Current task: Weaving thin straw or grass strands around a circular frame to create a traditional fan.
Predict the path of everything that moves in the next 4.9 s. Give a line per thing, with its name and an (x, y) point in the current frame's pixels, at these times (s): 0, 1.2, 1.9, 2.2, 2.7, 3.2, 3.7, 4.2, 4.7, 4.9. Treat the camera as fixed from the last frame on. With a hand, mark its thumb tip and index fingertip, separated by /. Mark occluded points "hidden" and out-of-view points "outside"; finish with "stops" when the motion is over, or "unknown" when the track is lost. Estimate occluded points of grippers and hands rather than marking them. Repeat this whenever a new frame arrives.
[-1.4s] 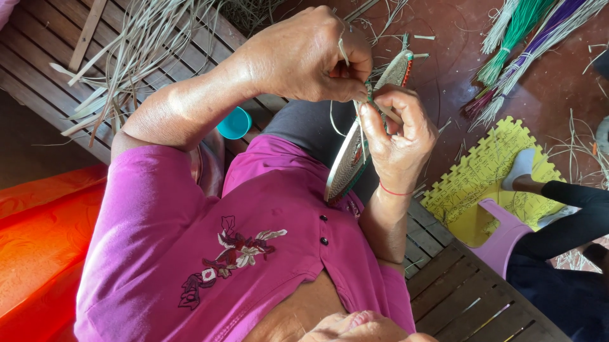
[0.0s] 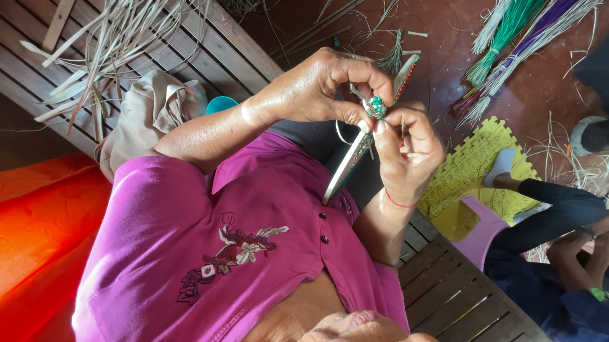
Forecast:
woven straw fan: (363, 140) (367, 141) (364, 139) (365, 137) (371, 136) (366, 136) (368, 142) (372, 144) (412, 96) (418, 92)
left hand: (374, 131)/(386, 105) (370, 139)/(395, 106) (372, 130)/(391, 104) (375, 120)/(380, 112) (374, 114)/(378, 111) (381, 110)/(406, 73) (382, 126)/(416, 99) (406, 136)/(429, 131) (365, 72)/(381, 44) (386, 39)/(394, 18)
right hand: (382, 121)/(386, 127) (389, 124)/(392, 126) (386, 129)/(385, 132) (387, 132)/(385, 133) (398, 127)/(397, 130) (399, 129)/(398, 125) (394, 121)/(391, 116) (405, 127)/(398, 119) (565, 194)/(561, 187) (493, 212)/(489, 212)

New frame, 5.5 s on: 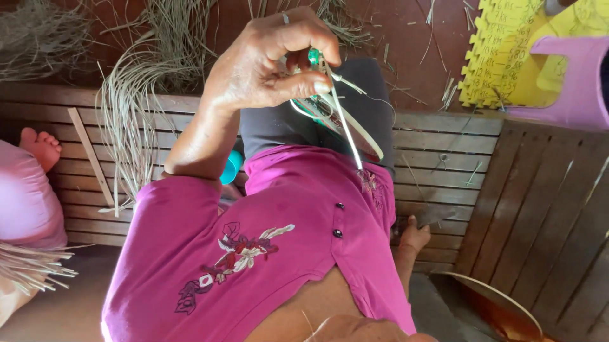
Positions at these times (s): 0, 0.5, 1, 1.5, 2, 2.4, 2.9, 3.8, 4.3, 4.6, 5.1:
woven straw fan: (333, 109) (293, 105) (268, 97) (278, 93) (281, 93) (287, 97) (296, 114) (286, 89) (274, 77) (267, 74) (246, 80)
large knife: (419, 219) (460, 143) (339, 92) (358, 96) (365, 102) (377, 110) (387, 129) (369, 113) (429, 110) (404, 171) (401, 174)
left hand: (332, 83)/(336, 62) (314, 81)/(316, 77) (306, 95)/(306, 93) (313, 94)/(311, 93) (322, 91)/(320, 91) (334, 93)/(331, 93) (349, 116)/(338, 119) (333, 104)/(330, 103) (300, 90)/(302, 85) (292, 95)/(294, 87) (254, 98)/(269, 84)
right hand: (414, 215)/(414, 221) (440, 157)/(488, 131) (359, 141)/(379, 65) (362, 126)/(383, 72) (374, 130)/(397, 72) (387, 136)/(406, 77) (390, 142)/(408, 91) (368, 147)/(385, 91) (423, 120)/(446, 93) (409, 171)/(421, 161) (410, 146)/(416, 145)

